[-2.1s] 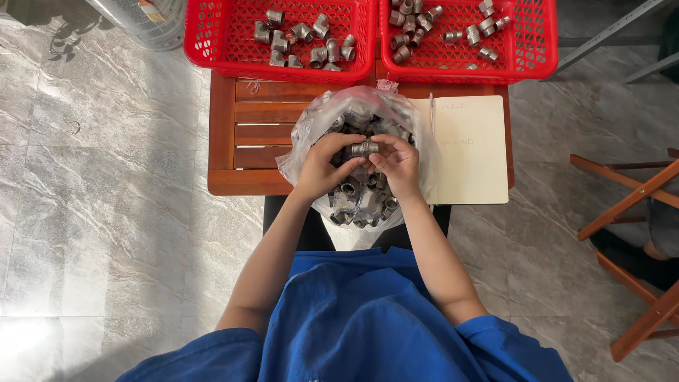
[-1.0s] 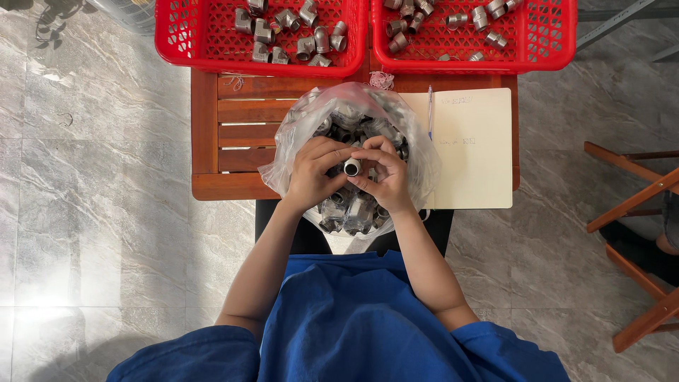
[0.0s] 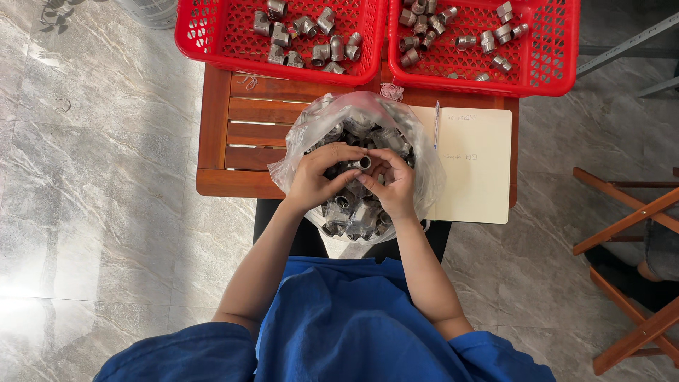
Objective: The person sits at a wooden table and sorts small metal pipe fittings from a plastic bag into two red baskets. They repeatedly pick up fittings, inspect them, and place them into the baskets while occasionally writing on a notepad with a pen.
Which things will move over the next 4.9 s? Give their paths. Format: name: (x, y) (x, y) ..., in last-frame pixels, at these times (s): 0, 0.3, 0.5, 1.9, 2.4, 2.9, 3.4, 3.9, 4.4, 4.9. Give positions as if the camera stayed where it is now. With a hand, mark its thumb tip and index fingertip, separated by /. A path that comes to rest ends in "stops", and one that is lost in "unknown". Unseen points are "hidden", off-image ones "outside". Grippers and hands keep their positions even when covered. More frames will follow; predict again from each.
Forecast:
straight threaded metal fitting: (361, 162) (367, 164) (372, 163) (369, 162) (363, 160) (439, 148) (480, 37) (459, 69) stops
blue and clear pen: (436, 125) (436, 125) (436, 125) (436, 125) (436, 125) (436, 125) (436, 125) (438, 117) (472, 132) (633, 177)
left hand: (364, 172)/(364, 156) (361, 171)/(370, 163) (362, 171)/(368, 153) (363, 171)/(360, 154) (361, 172)/(357, 153) (357, 168)/(359, 161) (352, 172)/(355, 171) stops
right hand: (356, 174)/(369, 153) (364, 168)/(370, 153) (375, 170)/(378, 155) (377, 170)/(381, 156) (368, 170)/(369, 149) (451, 148)/(444, 139) (548, 31)/(506, 38) (432, 131)/(441, 111) (478, 134)/(463, 119) (644, 178)/(636, 167)

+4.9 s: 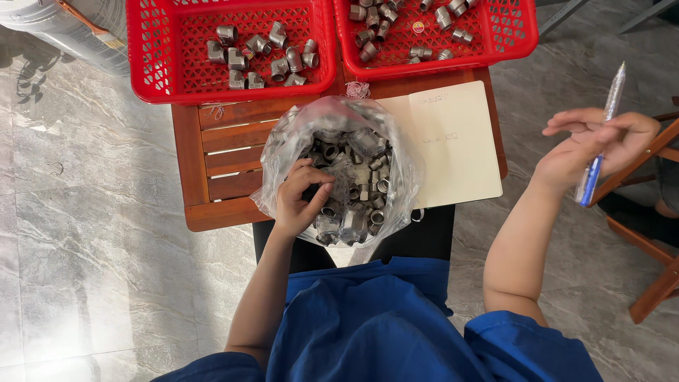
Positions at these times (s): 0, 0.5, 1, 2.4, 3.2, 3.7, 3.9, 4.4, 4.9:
blue and clear pen: (602, 135) (500, 100) (492, 108) (435, 133) (396, 132) hidden hidden hidden hidden
metal fitting in plastic wrap: hidden hidden hidden hidden hidden hidden (367, 166) (336, 121) (345, 133)
left hand: (329, 184)/(331, 183) (334, 182)/(335, 179) (334, 180)/(335, 176) (331, 168)/(331, 162) (327, 174)/(329, 168) (325, 175)/(328, 170) (324, 176)/(327, 171) (335, 139)/(323, 107) (342, 140)/(345, 114)
right hand: (614, 132)/(607, 121) (475, 76)/(478, 82) (458, 88)/(465, 97) (434, 112)/(422, 107) (354, 162)/(349, 142) (359, 174)/(360, 132) (357, 166)/(360, 151) (343, 129)/(354, 105) (343, 138)/(352, 106)

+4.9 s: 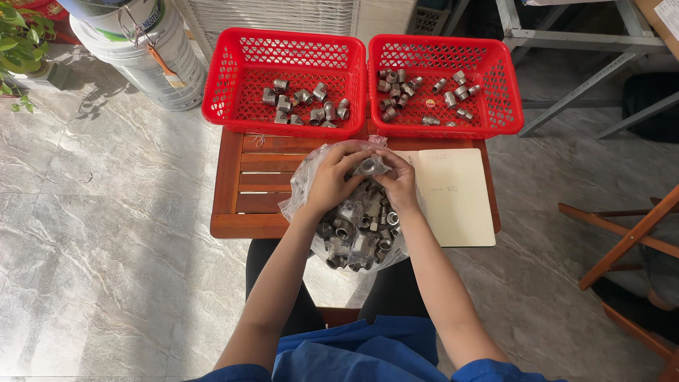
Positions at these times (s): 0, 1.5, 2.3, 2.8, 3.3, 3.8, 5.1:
metal fitting in plastic wrap: (369, 167) (368, 162) (371, 158) (373, 158) (372, 169) (373, 169) (298, 84)
left hand: (367, 171)/(374, 149) (365, 171)/(364, 149) (362, 167)/(364, 150) (356, 173)/(358, 179) (359, 179)/(364, 158) (365, 182)/(359, 163) (365, 176)/(368, 172)
right hand: (365, 173)/(377, 148) (368, 176)/(375, 152) (377, 170)/(382, 150) (379, 167)/(390, 155) (373, 178)/(383, 156) (379, 178)/(385, 157) (381, 173)/(382, 173)

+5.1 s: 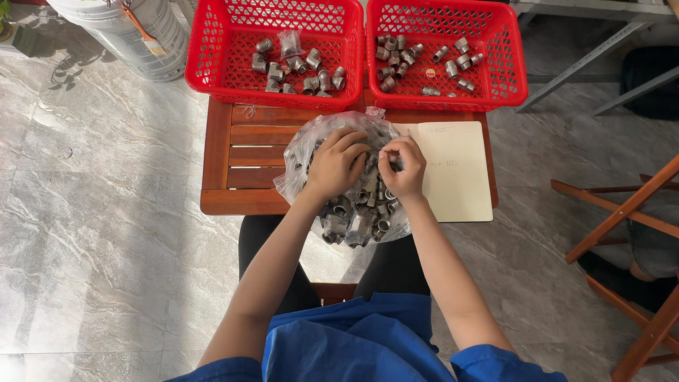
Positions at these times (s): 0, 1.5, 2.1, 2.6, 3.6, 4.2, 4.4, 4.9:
clear plastic bag of fittings: (348, 180) (353, 173) (353, 176) (352, 176) (346, 161) stops
left hand: (364, 152)/(368, 148) (324, 223)/(330, 241) (325, 221)/(332, 244) (326, 221)/(332, 247) (328, 174)/(340, 198) (317, 183)/(329, 206) (312, 196)/(323, 217) (275, 216)/(296, 237)
right hand: (381, 149)/(383, 150) (400, 206)/(406, 217) (446, 172)/(441, 178) (431, 166)/(427, 158) (419, 167)/(425, 164) (420, 173)/(425, 169) (417, 169)/(425, 165) (433, 184)/(430, 177)

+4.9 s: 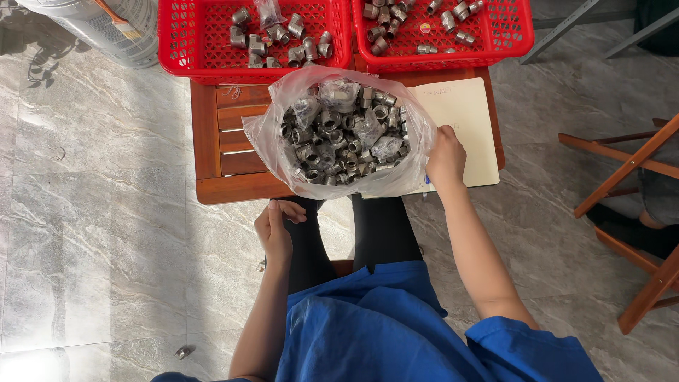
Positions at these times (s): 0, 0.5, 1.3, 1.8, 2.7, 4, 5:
blue and clear pen: (428, 177) (464, 147) (488, 104) (503, 145) (506, 143) hidden hidden
left hand: (272, 199)/(296, 218) (280, 184)/(288, 203) (285, 163)/(287, 173) (290, 165)/(291, 173) (287, 159)/(287, 167) (285, 160)/(289, 170) (248, 160)/(266, 176)
right hand: (434, 150)/(431, 143) (471, 151)/(460, 128) (474, 90)/(472, 91) (474, 125)/(480, 133) (477, 122)/(483, 132) (355, 130)/(348, 121) (358, 150)/(361, 135)

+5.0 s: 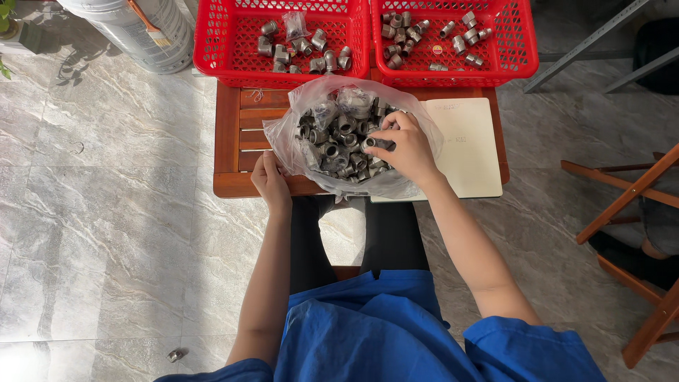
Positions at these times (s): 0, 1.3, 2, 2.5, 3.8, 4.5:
short metal hex adapter fitting: (380, 143) (371, 146) (369, 144) (367, 145) (373, 144) (445, 78)
left hand: (265, 153)/(281, 170) (367, 156)/(364, 143) (362, 150)/(363, 131) (368, 155)/(366, 133) (366, 153)/(366, 134) (367, 150)/(370, 143)
right hand: (369, 150)/(373, 137) (376, 154)/(378, 142) (372, 152)/(375, 135) (362, 154)/(366, 137) (375, 151)/(381, 138) (454, 84)/(448, 76)

